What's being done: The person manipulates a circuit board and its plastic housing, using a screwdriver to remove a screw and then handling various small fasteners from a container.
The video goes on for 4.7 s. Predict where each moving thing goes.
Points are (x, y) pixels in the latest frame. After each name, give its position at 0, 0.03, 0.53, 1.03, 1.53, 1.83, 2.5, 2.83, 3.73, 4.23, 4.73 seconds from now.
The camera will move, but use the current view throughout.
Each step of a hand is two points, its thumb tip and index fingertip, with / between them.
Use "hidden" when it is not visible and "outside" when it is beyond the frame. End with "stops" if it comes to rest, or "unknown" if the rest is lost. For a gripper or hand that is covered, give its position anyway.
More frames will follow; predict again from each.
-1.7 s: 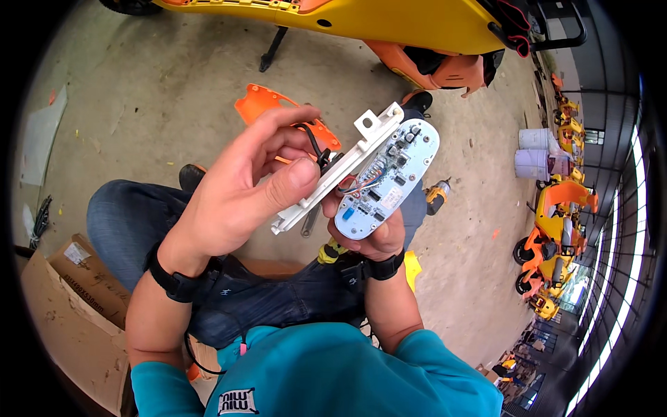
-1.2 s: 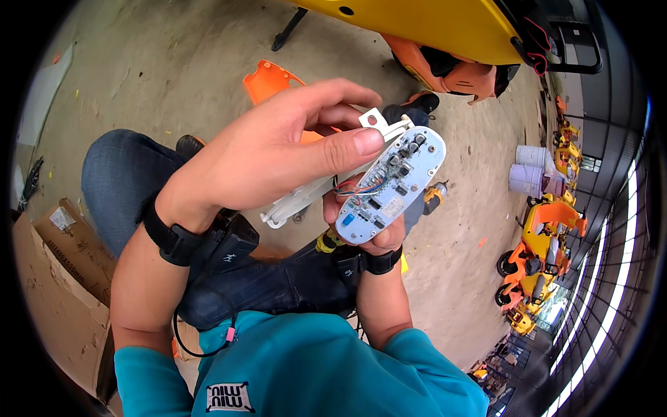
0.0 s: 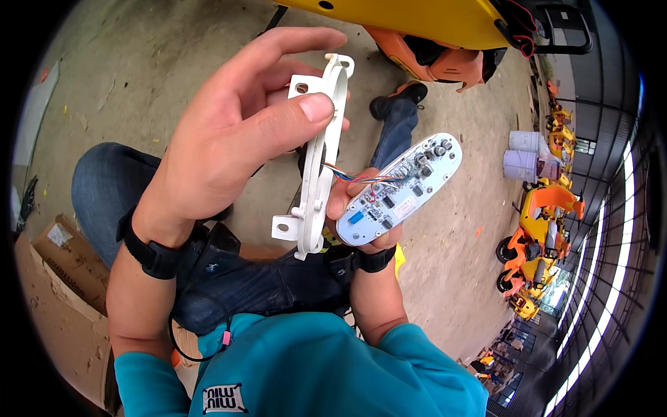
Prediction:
white plastic housing: (321, 156) (320, 155) (317, 160) (312, 164) (314, 163) (329, 156) (337, 134) (342, 129) (333, 152) (330, 157) (327, 152)
oval circuit board: (400, 189) (401, 188) (398, 185) (391, 187) (378, 187) (373, 182) (377, 183) (377, 184) (382, 186) (381, 187) (376, 189)
yellow and black screwdriver: (330, 239) (331, 239) (325, 240) (318, 244) (314, 243) (312, 239) (315, 239) (315, 240) stops
left hand: (326, 105)/(338, 46) (324, 103)/(338, 47) (303, 88)/(328, 68) (316, 89)/(339, 91) (319, 95)/(335, 85) (326, 143)/(345, 110) (335, 183)/(374, 160) (335, 180)/(371, 157) (336, 186)/(368, 153) (334, 187)/(365, 143) (333, 187)/(360, 134)
right hand: (385, 246)/(344, 181) (386, 245)/(345, 181) (385, 257)/(335, 183) (370, 228)/(339, 186) (366, 259)/(322, 177) (361, 245)/(319, 171) (357, 240)/(336, 149) (372, 238)/(335, 151) (376, 240)/(328, 160) (370, 244)/(324, 163) (368, 245)/(321, 164)

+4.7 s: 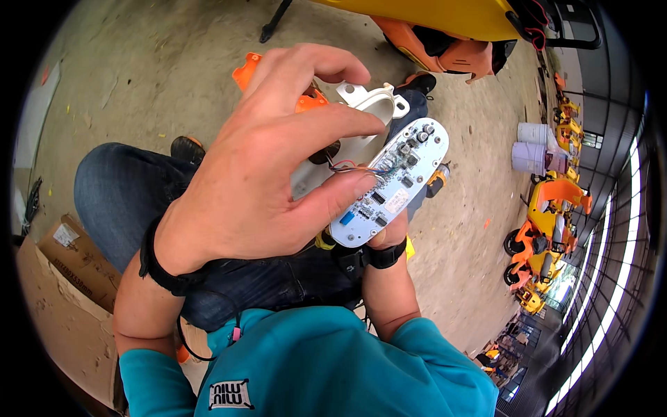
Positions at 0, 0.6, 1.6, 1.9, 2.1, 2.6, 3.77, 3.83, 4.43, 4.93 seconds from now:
white plastic housing: (342, 146) (343, 143) (339, 142) (338, 142) (339, 142) (338, 142) (343, 140) (343, 140) (352, 129) (376, 99)
oval circuit board: (390, 182) (388, 184) (385, 185) (383, 186) (383, 186) (382, 185) (386, 177) (386, 177) (398, 160) (407, 142)
yellow and black screwdriver: (325, 240) (325, 240) (322, 240) (322, 241) (322, 241) (322, 240) (325, 234) (325, 234) (331, 227) (347, 208)
left hand: (348, 182)/(377, 127) (350, 184)/(377, 127) (345, 187)/(368, 125) (343, 186)/(363, 125) (344, 186)/(361, 126) (346, 185)/(361, 125) (362, 182)/(366, 115) (364, 184)/(369, 115) (359, 183)/(364, 113) (350, 187)/(361, 136)
right hand: (382, 241)/(333, 157) (361, 268)/(343, 168) (360, 258)/(335, 169) (361, 252)/(331, 166) (356, 257)/(332, 168) (357, 251)/(326, 165) (359, 237)/(332, 156) (362, 240)/(334, 157) (378, 214)/(341, 151) (381, 181)/(363, 129)

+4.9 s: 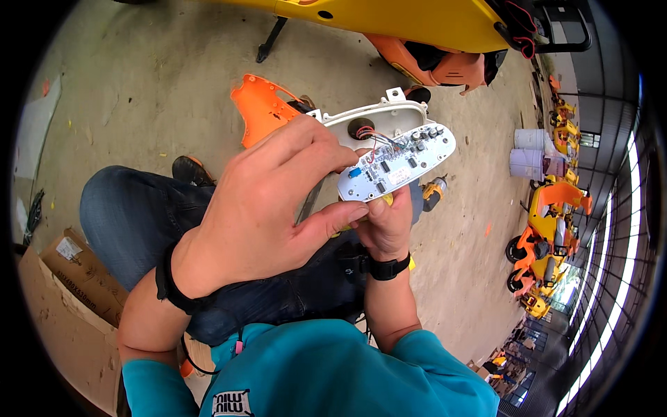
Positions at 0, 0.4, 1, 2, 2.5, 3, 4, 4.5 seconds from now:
white plastic housing: (365, 125) (372, 126) (362, 136) (362, 139) (354, 130) (355, 130) (361, 139) (363, 142)
oval circuit board: (397, 164) (390, 172) (375, 182) (371, 192) (362, 186) (360, 183) (360, 191) (360, 195)
yellow and black screwdriver: (342, 228) (368, 210) (350, 217) (323, 226) (356, 217) (360, 229) (442, 242) (449, 239)
left hand: (343, 209)/(352, 162) (347, 221)/(354, 153) (344, 217)/(355, 156) (343, 218)/(353, 165) (336, 211)/(352, 158) (336, 205)/(355, 157) (329, 211)/(356, 163) (328, 214)/(355, 166)
right hand: (373, 202)/(356, 151) (345, 210)/(353, 158) (332, 214)/(344, 169) (328, 227)/(336, 177) (320, 223)/(326, 182) (368, 198)/(372, 177) (408, 223)/(423, 196) (504, 203)/(495, 182)

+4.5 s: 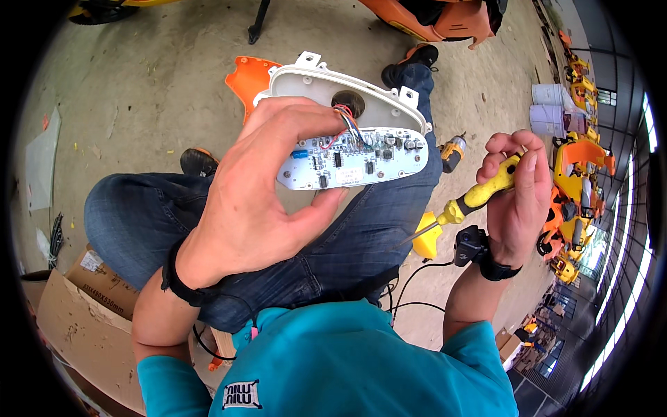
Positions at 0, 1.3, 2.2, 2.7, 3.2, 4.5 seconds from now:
white plastic housing: (347, 98) (319, 82) (321, 84) (324, 87) (327, 92) (344, 97)
oval circuit board: (352, 158) (332, 140) (337, 143) (336, 146) (340, 154) (353, 176)
yellow and black screwdriver: (467, 202) (526, 159) (548, 206) (481, 217) (434, 191) (440, 212)
left hand: (321, 184)/(339, 126) (309, 173)/(312, 109) (311, 173)/(320, 113) (312, 177)/(318, 116) (315, 183)/(327, 125) (335, 207)/(352, 137)
right hand: (527, 157)/(515, 133) (569, 158)/(531, 124) (582, 242)/(570, 200) (440, 208)/(469, 149) (366, 186)/(410, 159) (365, 211)/(414, 192)

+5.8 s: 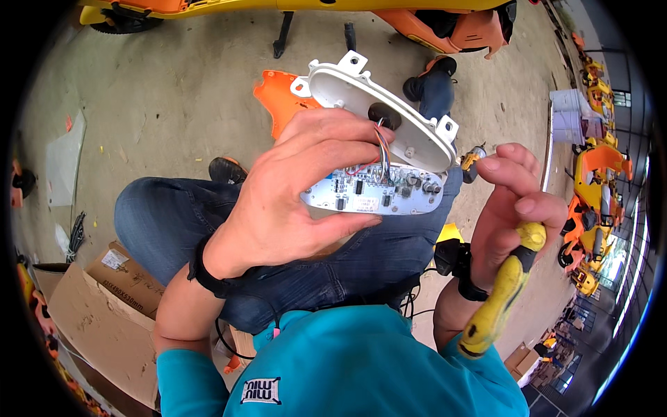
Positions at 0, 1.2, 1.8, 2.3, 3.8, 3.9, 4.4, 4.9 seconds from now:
white plastic housing: (379, 111) (368, 100) (365, 101) (365, 102) (356, 102) (355, 103) (357, 102) (365, 103)
oval circuit board: (373, 189) (368, 177) (367, 177) (363, 175) stops
yellow and black screwdriver: (521, 255) (529, 214) (496, 226) (531, 218) (504, 243) (504, 242) (504, 239) (520, 238)
left hand: (361, 218)/(381, 158) (360, 205)/(369, 145) (361, 205)/(372, 144) (354, 205)/(366, 143) (351, 198)/(362, 143) (350, 195)/(363, 142) (349, 198)/(362, 144) (348, 204)/(362, 145)
right hand: (500, 267)/(518, 203) (523, 220)/(503, 189) (478, 227)/(467, 192) (514, 224)/(490, 194) (482, 247)/(480, 208) unknown

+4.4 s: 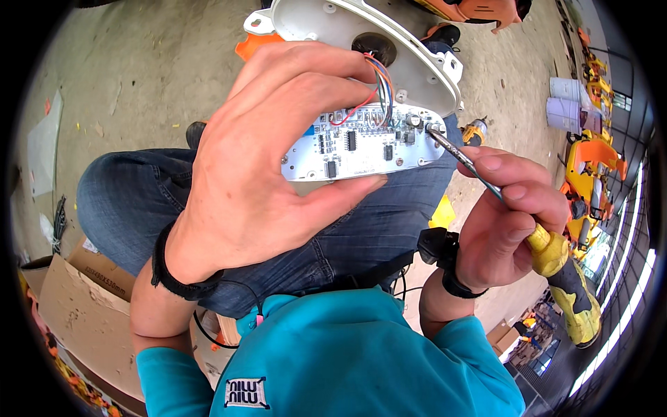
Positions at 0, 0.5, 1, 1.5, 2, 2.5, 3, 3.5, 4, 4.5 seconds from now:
white plastic housing: (365, 46) (375, 48) (382, 51) (384, 51) (385, 51) (381, 47) (378, 46) (366, 64) (352, 86) (373, 64)
oval circuit board: (364, 143) (364, 145) (368, 150) (368, 153) (370, 154) (368, 151) (366, 152) (376, 170) (375, 175) (367, 163)
yellow and black screwdriver: (542, 242) (554, 239) (528, 161) (534, 164) (535, 166) (547, 185) (540, 180) (550, 189) (555, 197) (555, 200)
left hand: (346, 170)/(370, 100) (345, 178)/(371, 101) (350, 189)/(373, 104) (355, 193)/(375, 101) (357, 194)/(375, 103) (352, 186)/(376, 101) (350, 183)/(376, 102) (361, 191)/(380, 126) (355, 187)/(378, 141) (355, 193)/(367, 112)
right hand: (522, 246)/(514, 192) (548, 241)/(524, 191) (535, 162)/(529, 165) (540, 167)/(529, 178) (542, 167)/(528, 178) (555, 188)/(528, 181) (552, 182)/(523, 176) (550, 201)/(513, 186) (547, 206)/(512, 190) (552, 216)/(515, 193)

